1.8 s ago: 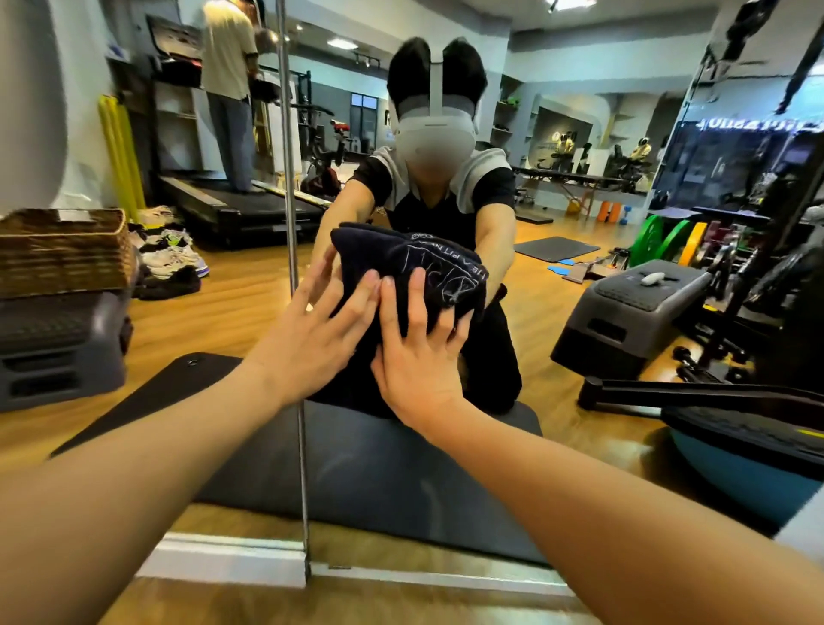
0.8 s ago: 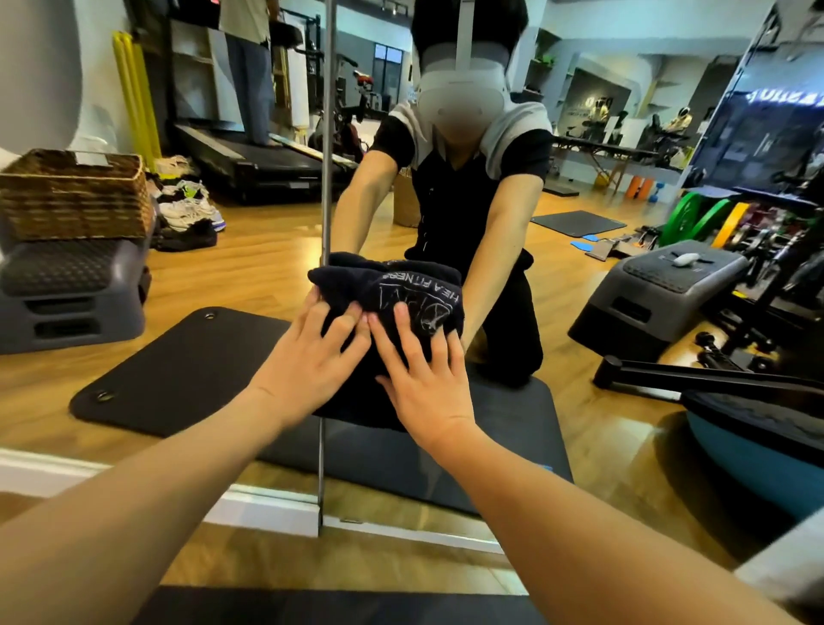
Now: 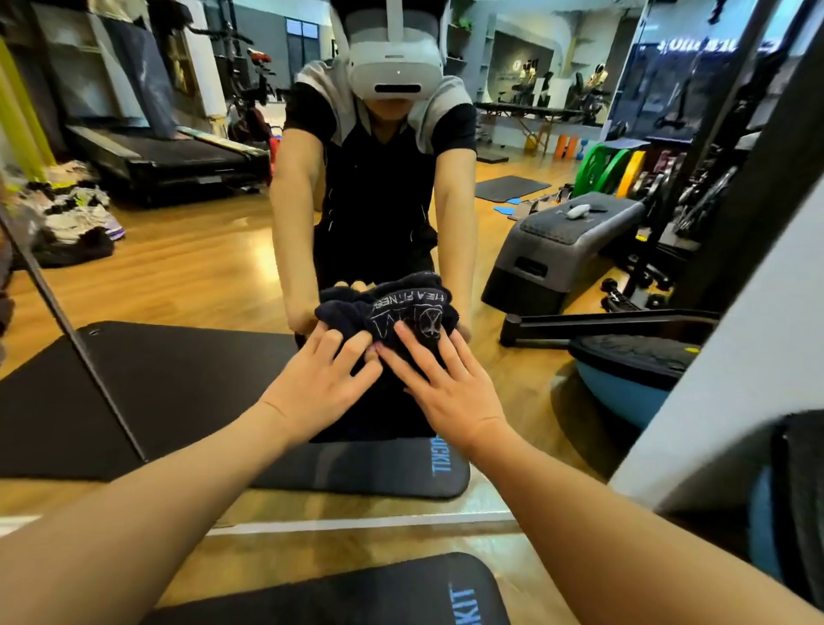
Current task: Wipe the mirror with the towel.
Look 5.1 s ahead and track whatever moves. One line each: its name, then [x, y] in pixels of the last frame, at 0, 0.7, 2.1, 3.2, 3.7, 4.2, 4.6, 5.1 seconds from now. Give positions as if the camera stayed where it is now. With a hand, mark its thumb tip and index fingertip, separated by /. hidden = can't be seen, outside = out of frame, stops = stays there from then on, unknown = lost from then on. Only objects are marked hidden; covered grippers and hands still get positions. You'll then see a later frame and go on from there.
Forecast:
dark navy towel with white logo: [384, 350] [600, 367] [597, 421] [269, 441] [196, 456] [213, 488] [272, 484] [404, 481]
left hand: [351, 353]/[362, 342] [590, 378]/[594, 372] [584, 428]/[577, 427] [221, 446]/[224, 451] [144, 461]/[151, 468] [165, 502]/[184, 488] [235, 505]/[253, 478] [380, 497]/[388, 476]
right hand: [410, 381]/[389, 340] [624, 396]/[613, 361] [606, 431]/[599, 418] [285, 461]/[258, 435] [215, 467]/[190, 452] [231, 503]/[206, 488] [291, 498]/[268, 480] [431, 487]/[409, 476]

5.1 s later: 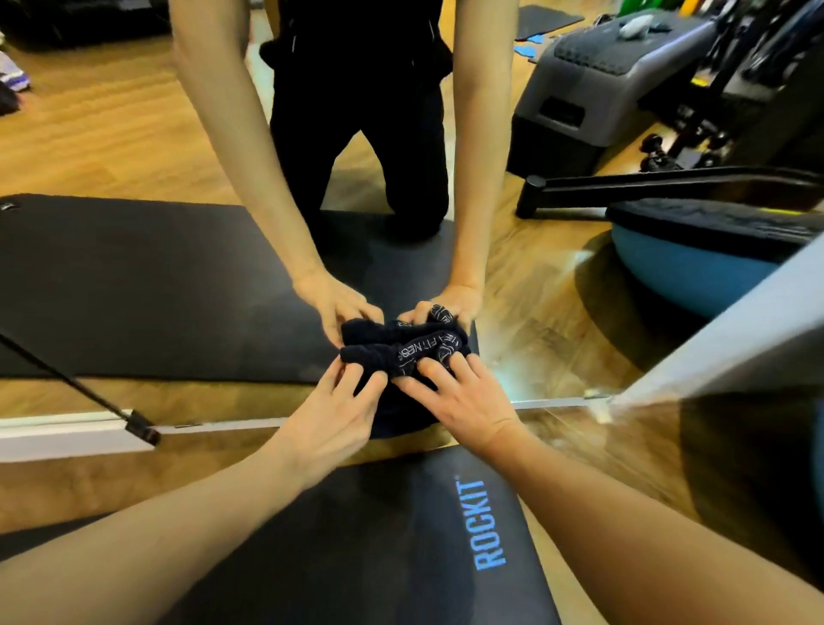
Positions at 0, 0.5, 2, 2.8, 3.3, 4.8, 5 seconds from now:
dark navy towel with white logo: [402, 376] [591, 364] [554, 394] [333, 416] [182, 419] hidden hidden
left hand: [371, 398]/[380, 371] [559, 393]/[571, 366] [509, 417]/[505, 398] [288, 430]/[290, 412] [127, 442]/[139, 414] unknown
right hand: [438, 382]/[408, 370] [623, 382]/[600, 357] [568, 443]/[546, 394] [359, 449]/[327, 403] [217, 463]/[181, 414] unknown

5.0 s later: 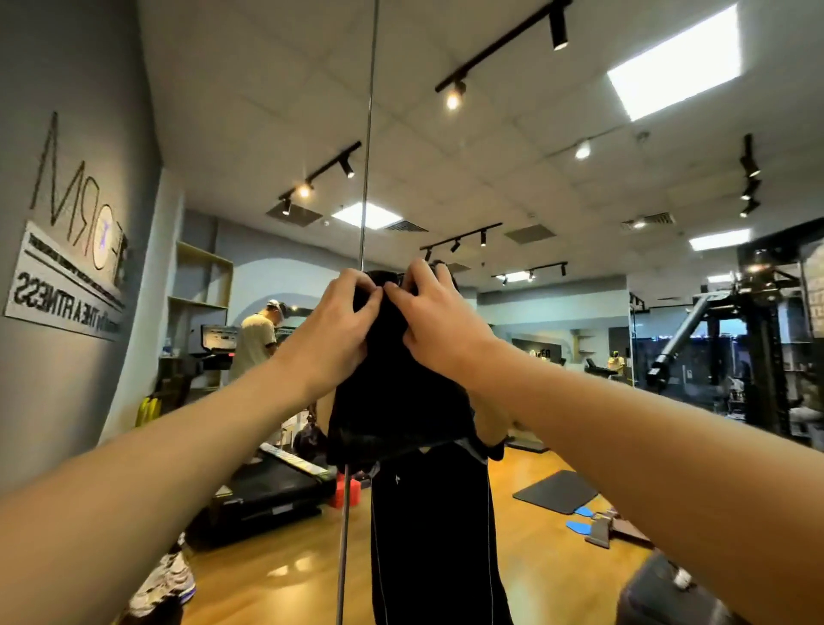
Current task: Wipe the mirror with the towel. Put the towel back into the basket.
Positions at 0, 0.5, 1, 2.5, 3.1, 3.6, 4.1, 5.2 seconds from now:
dark navy towel with white logo: [397, 376] [485, 312] [580, 281] outside hidden hidden hidden hidden
left hand: [360, 340]/[377, 286] [449, 269]/[462, 235] [551, 229]/[559, 206] outside unknown
right hand: [410, 317]/[394, 279] [507, 258]/[485, 220] [601, 221]/[583, 181] outside unknown

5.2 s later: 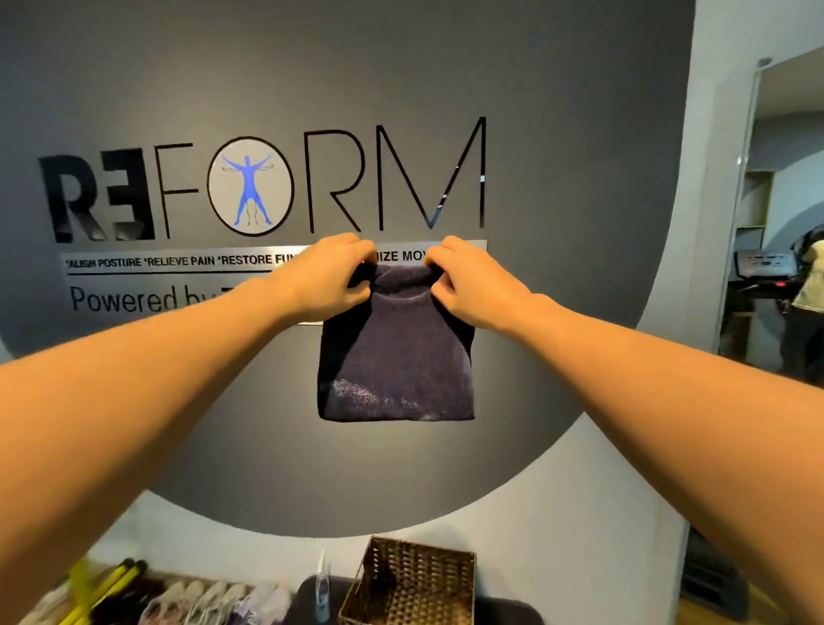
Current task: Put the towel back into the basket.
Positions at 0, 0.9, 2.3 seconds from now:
dark navy towel with white logo: [397, 348] [396, 478] [413, 624]
left hand: [365, 288]/[366, 276] [385, 451]/[383, 448] [404, 596]/[401, 590]
right hand: [440, 282]/[430, 279] [424, 452]/[415, 453] [429, 594]/[428, 588]

